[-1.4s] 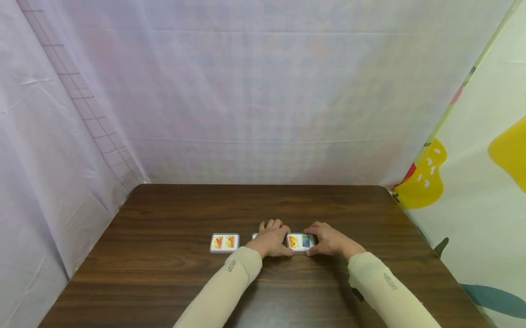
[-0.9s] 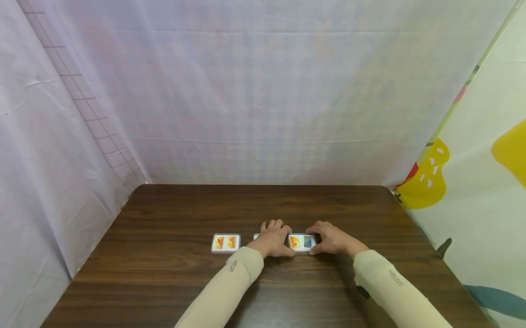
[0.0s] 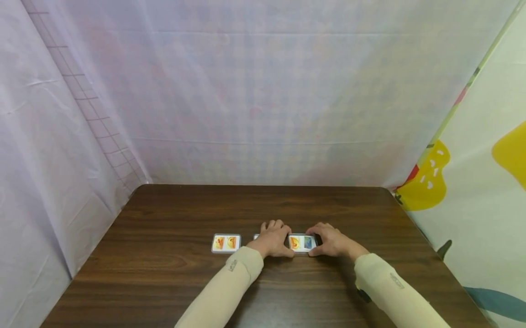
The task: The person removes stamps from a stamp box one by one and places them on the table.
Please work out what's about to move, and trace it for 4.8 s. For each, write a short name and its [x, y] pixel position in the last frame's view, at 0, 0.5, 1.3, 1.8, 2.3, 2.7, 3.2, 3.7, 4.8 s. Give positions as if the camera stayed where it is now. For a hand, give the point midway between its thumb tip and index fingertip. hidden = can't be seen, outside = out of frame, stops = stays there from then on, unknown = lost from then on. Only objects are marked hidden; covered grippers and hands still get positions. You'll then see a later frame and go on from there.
clear plastic box lid: [304, 241] [306, 239] [331, 241] [342, 242] [342, 243] [342, 245] [347, 241] stops
right hand: [314, 242] [318, 239] [341, 240] [352, 242] [352, 243] [352, 242] [343, 228] [330, 222] [319, 231]

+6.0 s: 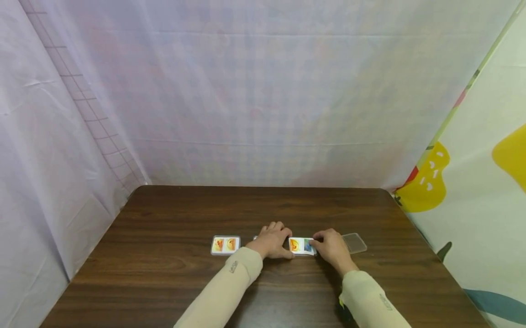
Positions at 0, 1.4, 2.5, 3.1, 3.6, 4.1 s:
blue-green landscape stamp: [308, 244] [308, 241] [311, 245] [311, 261] [314, 266] [315, 268]
right hand: [318, 238] [318, 234] [321, 240] [320, 254] [322, 256] [324, 258]

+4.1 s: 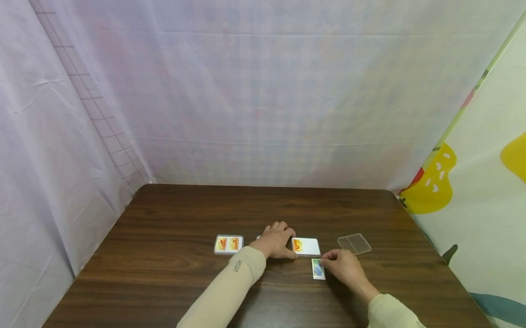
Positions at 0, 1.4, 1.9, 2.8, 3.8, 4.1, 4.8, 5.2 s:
orange-yellow stamp: [298, 245] [298, 245] [298, 245] [299, 243] [303, 239] [305, 237] [304, 245] [303, 258]
right hand: [328, 259] [320, 242] [313, 234] [310, 237] [313, 232] [316, 231] [317, 239] [314, 250]

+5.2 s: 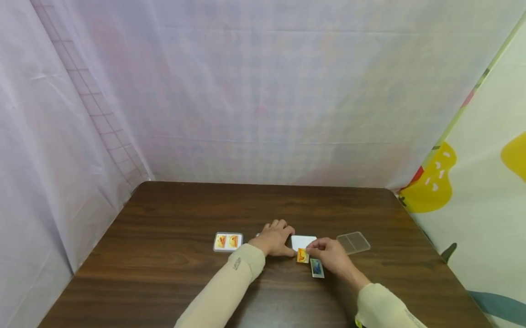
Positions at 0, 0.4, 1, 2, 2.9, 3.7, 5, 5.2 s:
clear plastic box lid: [353, 242] [353, 242] [353, 242] [353, 242] [345, 236] [307, 237] [305, 243] [303, 243]
orange-yellow stamp: [302, 256] [303, 263] [300, 268] stops
left hand: [302, 242] [301, 242] [302, 241] [302, 241] [303, 236] [304, 233] [294, 238] [287, 237]
right hand: [314, 248] [311, 254] [315, 250] [363, 236] [356, 237] [321, 236] [314, 240] [307, 239]

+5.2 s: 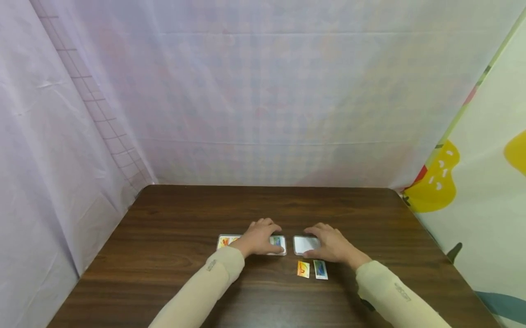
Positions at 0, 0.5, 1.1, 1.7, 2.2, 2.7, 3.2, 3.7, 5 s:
clear plastic box lid: [274, 244] [271, 244] [271, 243] [271, 244] [266, 238] [261, 223] stops
left hand: [290, 238] [276, 240] [273, 241] [274, 241] [270, 236] [264, 221] [265, 222] [270, 235] [267, 241]
right hand: [310, 240] [291, 242] [288, 242] stops

